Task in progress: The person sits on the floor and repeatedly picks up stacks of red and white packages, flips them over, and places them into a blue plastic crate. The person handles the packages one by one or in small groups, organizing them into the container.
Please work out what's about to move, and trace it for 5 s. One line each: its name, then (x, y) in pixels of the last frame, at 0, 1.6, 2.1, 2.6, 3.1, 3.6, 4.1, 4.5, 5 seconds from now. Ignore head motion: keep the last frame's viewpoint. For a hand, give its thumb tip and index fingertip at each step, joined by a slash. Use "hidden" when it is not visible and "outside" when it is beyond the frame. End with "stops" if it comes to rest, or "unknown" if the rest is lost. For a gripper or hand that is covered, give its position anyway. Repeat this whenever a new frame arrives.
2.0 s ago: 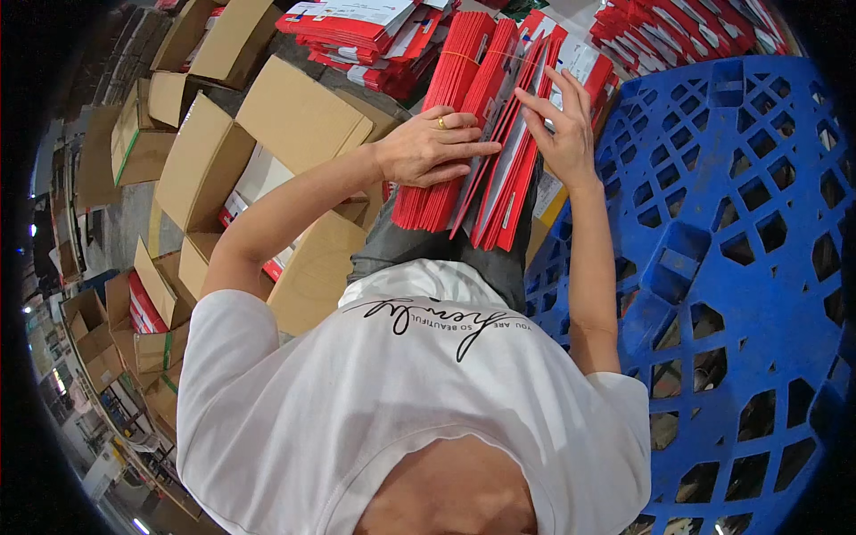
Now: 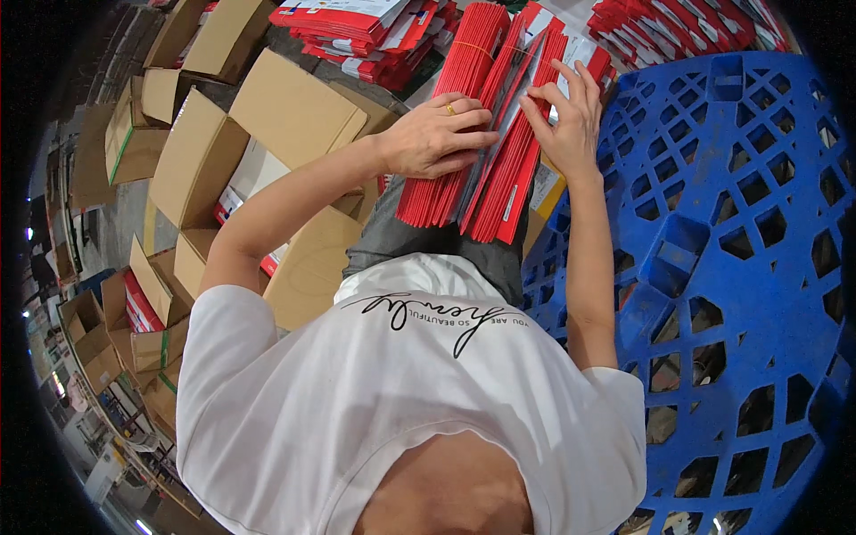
banded bundle of flat red and white cartons: (449, 114) (444, 113) (448, 113) (446, 113) (462, 117) (470, 117) stops
banded bundle of flat red and white cartons: (508, 131) (516, 133) (518, 134) (520, 136) (521, 138) (532, 142) (532, 142) (536, 141) (538, 142)
left hand: (469, 158)/(497, 139) (464, 156)/(490, 130) (464, 158)/(497, 139) (462, 157)/(470, 138) (468, 162)/(486, 134) (464, 152)/(481, 133) (464, 154)/(492, 121) stops
right hand: (526, 100)/(535, 93) (541, 105)/(535, 90) (510, 102)/(535, 95) (536, 107)/(539, 77) (499, 101)/(508, 65) (531, 113)/(532, 63) (528, 112)/(496, 82) (526, 107)/(529, 92) (505, 103)/(527, 90)

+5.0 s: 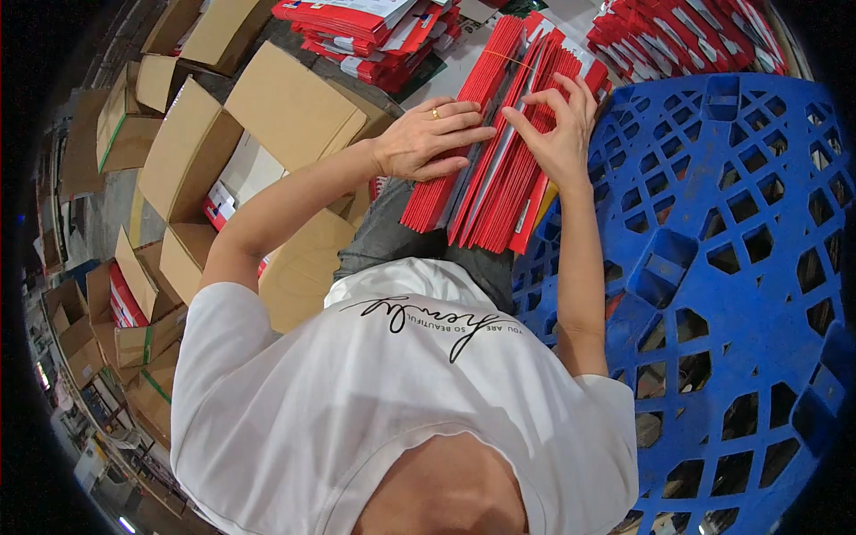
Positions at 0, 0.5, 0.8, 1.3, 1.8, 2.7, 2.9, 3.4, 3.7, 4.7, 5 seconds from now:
banded bundle of flat red and white cartons: (475, 128) (479, 129) (480, 130) (484, 134) (488, 136) (486, 130) (484, 131) (495, 134) (498, 134) (489, 133) (491, 132)
left hand: (464, 161)/(494, 132) (466, 152)/(479, 134) (464, 153)/(484, 142) (460, 212)/(469, 177) (462, 216)/(459, 180) (450, 190)/(469, 152) (448, 181)/(451, 152) (455, 179)/(487, 154) (456, 183)/(492, 155) (447, 171)/(482, 137) (451, 174)/(481, 138)
right hand: (507, 114)/(530, 102) (532, 121)/(545, 102) (525, 117)/(538, 95) (520, 117)/(533, 91) (531, 123)/(535, 100) (517, 122)/(536, 110) (530, 128)/(544, 115) (527, 122)/(532, 116) (508, 118)/(531, 119) (526, 125)/(536, 88) (525, 128)/(507, 103)

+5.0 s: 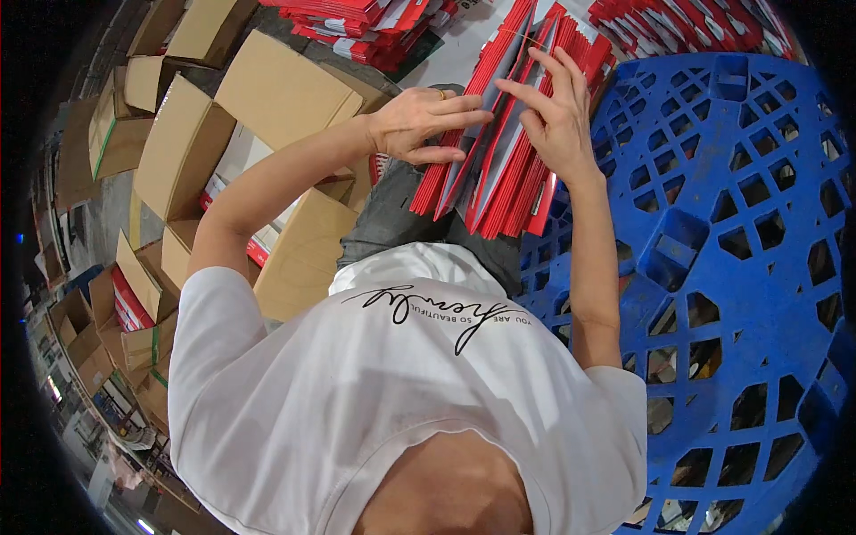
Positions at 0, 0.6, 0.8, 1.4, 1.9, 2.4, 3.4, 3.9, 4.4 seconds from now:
banded bundle of flat red and white cartons: (495, 110) (515, 119) (501, 115) (501, 115) (499, 114) (502, 116) (517, 124) stops
left hand: (454, 154)/(485, 116) (474, 156)/(503, 121) (465, 143)/(488, 113) (471, 145)/(504, 115) (459, 138)/(493, 108) (470, 144)/(500, 109) (473, 147)/(504, 114) (472, 145)/(502, 123) (477, 139)/(484, 119)
right hand: (530, 105)/(510, 79) (528, 102)/(544, 100) (523, 102)/(543, 101) (511, 97)/(541, 99) (534, 101)/(551, 87) (533, 106)/(505, 81) (519, 101)/(546, 101) (523, 101)/(545, 99) (534, 102)/(550, 71)

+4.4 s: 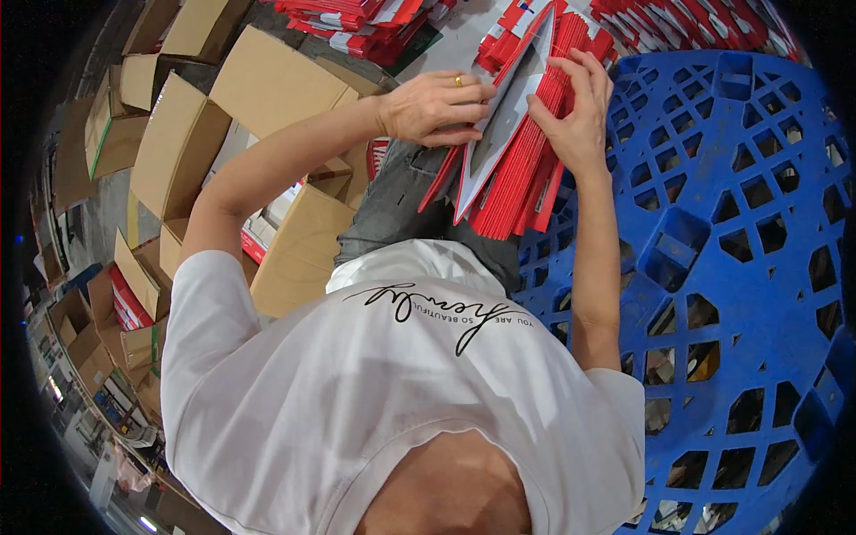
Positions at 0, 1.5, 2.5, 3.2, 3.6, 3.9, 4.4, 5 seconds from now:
banded bundle of flat red and white cartons: (512, 118) (470, 107) (343, 152) (375, 199) (380, 202) (361, 176) (272, 162) (310, 156)
banded bundle of flat red and white cartons: (556, 134) (530, 128) (485, 1) (377, 110) (379, 113) (314, 88) (218, 200) (265, 184)
left hand: (474, 135)/(482, 115) (487, 138)/(457, 48) (322, 155)/(315, 121) (287, 111)/(325, 111) (305, 117)/(322, 108) (270, 138)/(276, 122) (241, 232)/(244, 223) (279, 213)/(293, 208)
right hand: (534, 98)/(550, 67) (557, 126)/(512, 97) (636, 51)/(633, 10) (453, 62)/(464, 55) (465, 94)/(473, 83) (385, 33)/outside (184, 172)/(169, 150) (380, 33)/(372, 13)

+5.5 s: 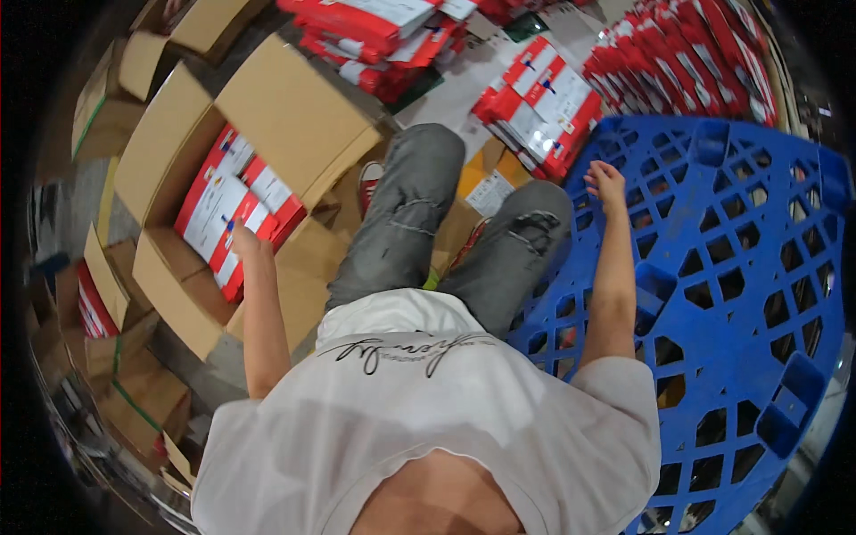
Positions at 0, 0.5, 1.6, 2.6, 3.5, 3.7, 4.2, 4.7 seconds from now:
banded bundle of flat red and white cartons: (542, 102) (537, 104) (667, 111) (527, 187) (526, 174) (511, 168) (506, 162) (498, 161)
banded bundle of flat red and white cartons: hidden hidden (537, 76) (493, 152) (498, 163) (478, 155) (459, 146) (455, 143)
left hand: (235, 214)/(233, 217) (460, 92)/(457, 84) (539, 94)/(531, 80) (479, 185)/(476, 144) (511, 227)/(545, 201) (490, 223)/(518, 206) (473, 211)/(500, 194) (471, 212)/(503, 192)
right hand: (587, 160)/(589, 159) (555, 142)/(568, 149) (651, 168)/(668, 170) (563, 169)/(550, 161) (541, 154)/(565, 128) (532, 163)/(535, 148) (539, 170)/(542, 159) (514, 158)/(527, 153)

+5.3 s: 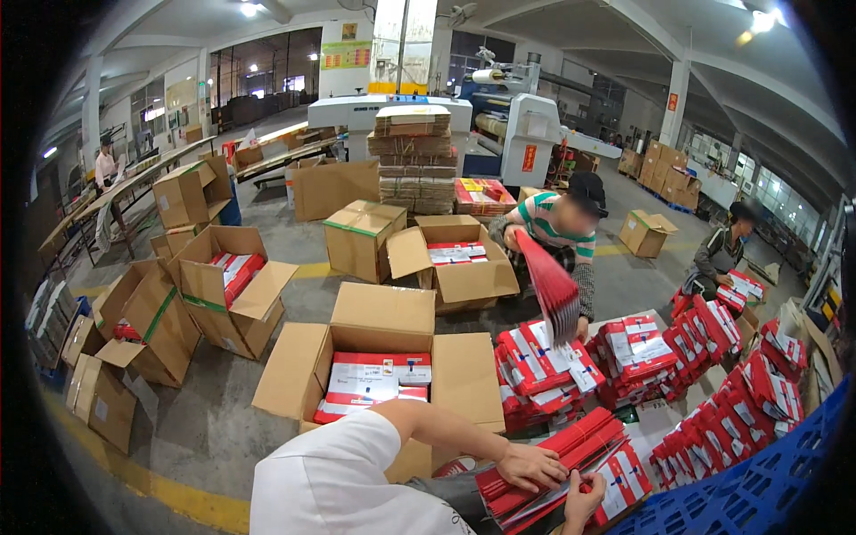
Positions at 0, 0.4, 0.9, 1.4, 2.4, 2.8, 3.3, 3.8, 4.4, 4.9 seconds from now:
right hand: (576, 474)/(585, 481) (579, 478)/(585, 487) (575, 479)/(584, 486) (581, 486)/(588, 487) (580, 483)/(594, 485) (581, 490)/(582, 465) (576, 478)/(592, 470) (589, 475)/(597, 483) (581, 474)/(593, 480) (591, 482)/(605, 474)

